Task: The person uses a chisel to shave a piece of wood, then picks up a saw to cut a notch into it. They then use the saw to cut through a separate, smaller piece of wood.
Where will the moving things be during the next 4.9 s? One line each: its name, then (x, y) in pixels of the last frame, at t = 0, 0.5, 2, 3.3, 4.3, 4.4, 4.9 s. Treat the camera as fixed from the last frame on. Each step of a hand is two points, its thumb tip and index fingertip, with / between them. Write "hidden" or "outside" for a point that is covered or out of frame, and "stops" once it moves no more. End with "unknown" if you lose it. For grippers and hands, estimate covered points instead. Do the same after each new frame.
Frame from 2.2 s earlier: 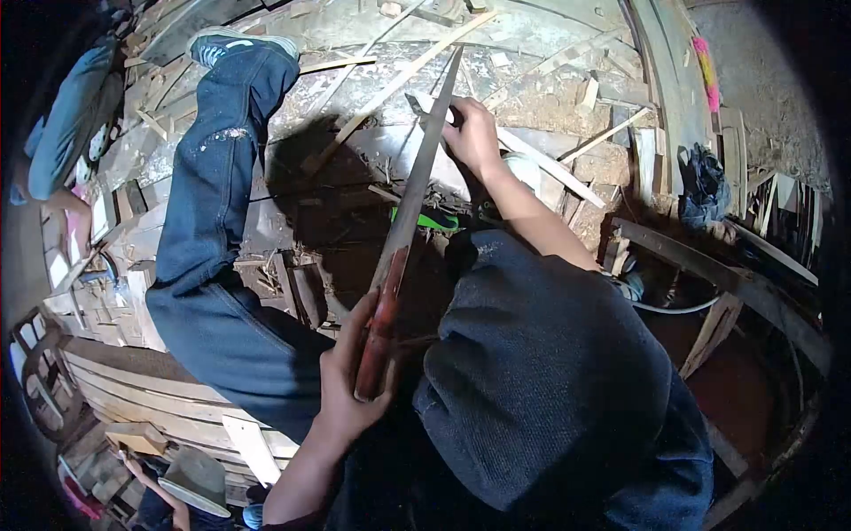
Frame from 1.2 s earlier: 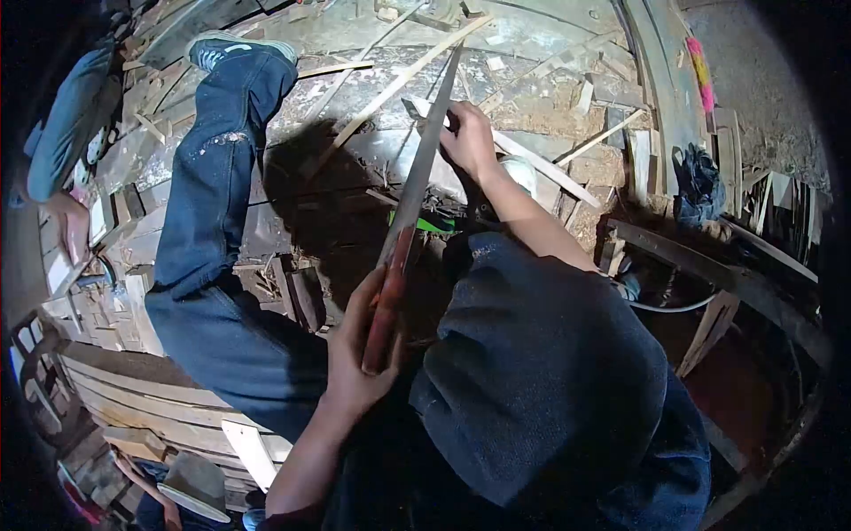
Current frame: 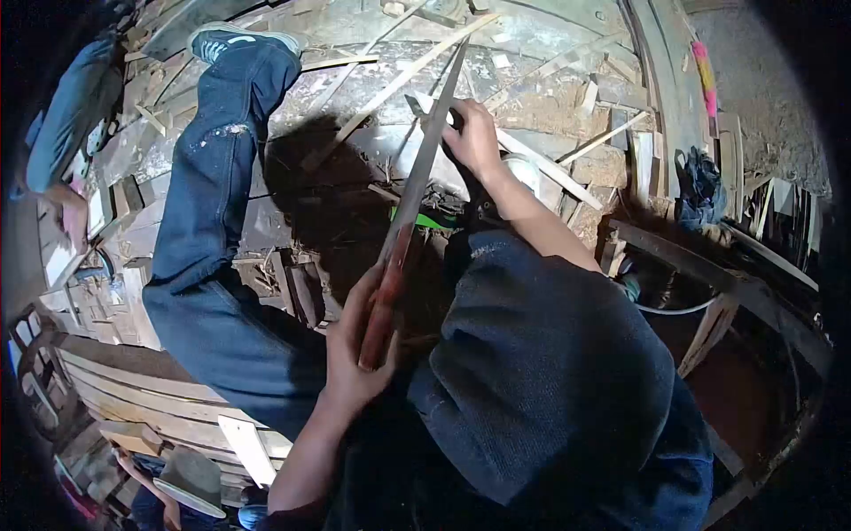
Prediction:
hand saw with red handle: (410, 203) (414, 188) (409, 170) (410, 158) (403, 176) (409, 165) (403, 172)
left hand: (396, 325)/(377, 265) (397, 307)/(382, 250) (394, 300)/(376, 246) (398, 287)/(381, 237) (389, 298)/(372, 243) (397, 289)/(382, 231) (394, 294)/(379, 237)

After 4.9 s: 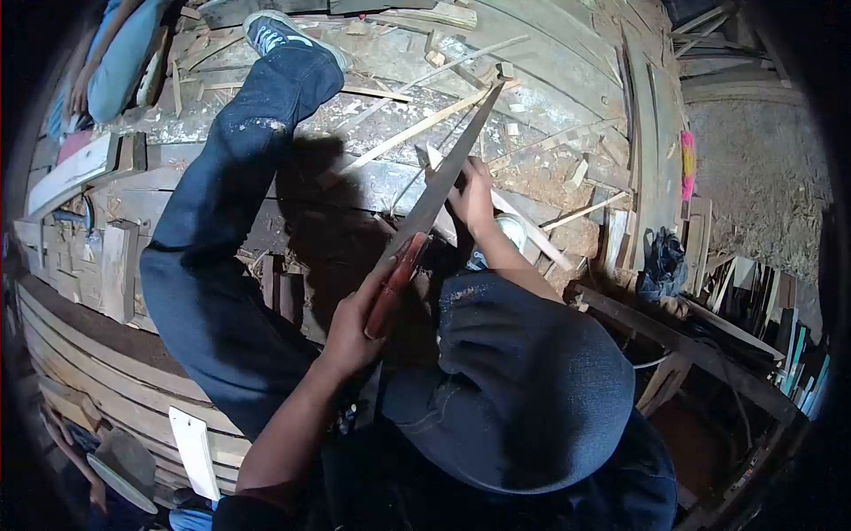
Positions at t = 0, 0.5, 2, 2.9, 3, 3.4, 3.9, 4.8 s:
hand saw with red handle: (425, 210) (422, 215) (413, 281) (429, 301) (419, 303) (401, 311) (410, 300) (417, 300)
thin pale wood strip with angled end: (507, 207) (506, 206) (517, 225) (521, 254) stops
left hand: (394, 315)/(392, 261) (394, 315)/(388, 267) (367, 422)/(337, 360) (390, 456)/(363, 382) (382, 453)/(355, 381) (369, 477)/(330, 405) (386, 446)/(343, 390) (384, 446)/(364, 378)

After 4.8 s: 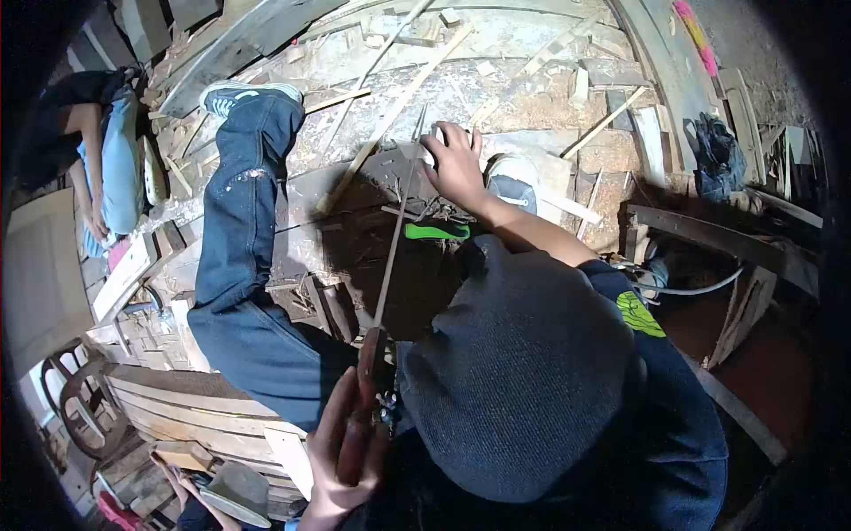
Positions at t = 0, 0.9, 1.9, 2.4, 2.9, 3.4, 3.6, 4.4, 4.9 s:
hand saw with red handle: (386, 287) (389, 292) (390, 289) (366, 300) (378, 303) (375, 289) (380, 293) (386, 292) (387, 288)
left hand: (381, 432)/(344, 372) (388, 439)/(351, 384) (382, 440)/(346, 376) (371, 434)/(328, 370) (387, 438)/(352, 377) (375, 442)/(343, 375) (380, 441)/(345, 374) (390, 446)/(357, 384) (391, 442)/(355, 375)

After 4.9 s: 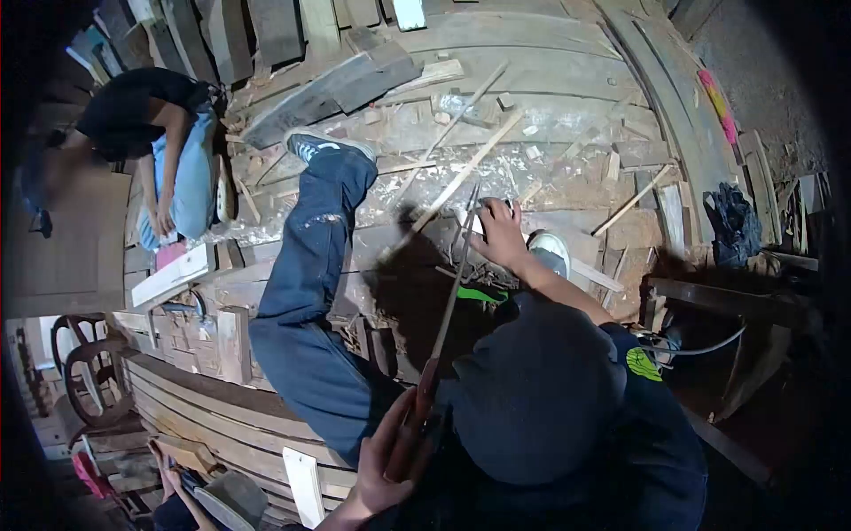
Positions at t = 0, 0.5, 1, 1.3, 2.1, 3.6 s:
hand saw with red handle: (444, 325) (475, 372) outside hidden (239, 207) (351, 83)
thin pale wood strip with angled end: (573, 264) (576, 218) (721, 154) (802, 207) (517, 9) (484, 99)
left hand: (426, 450)/(407, 390) (438, 497)/(412, 438) unknown
right hand: (472, 237)/(478, 212) (500, 173)/(506, 144) (587, 57)/outside unknown

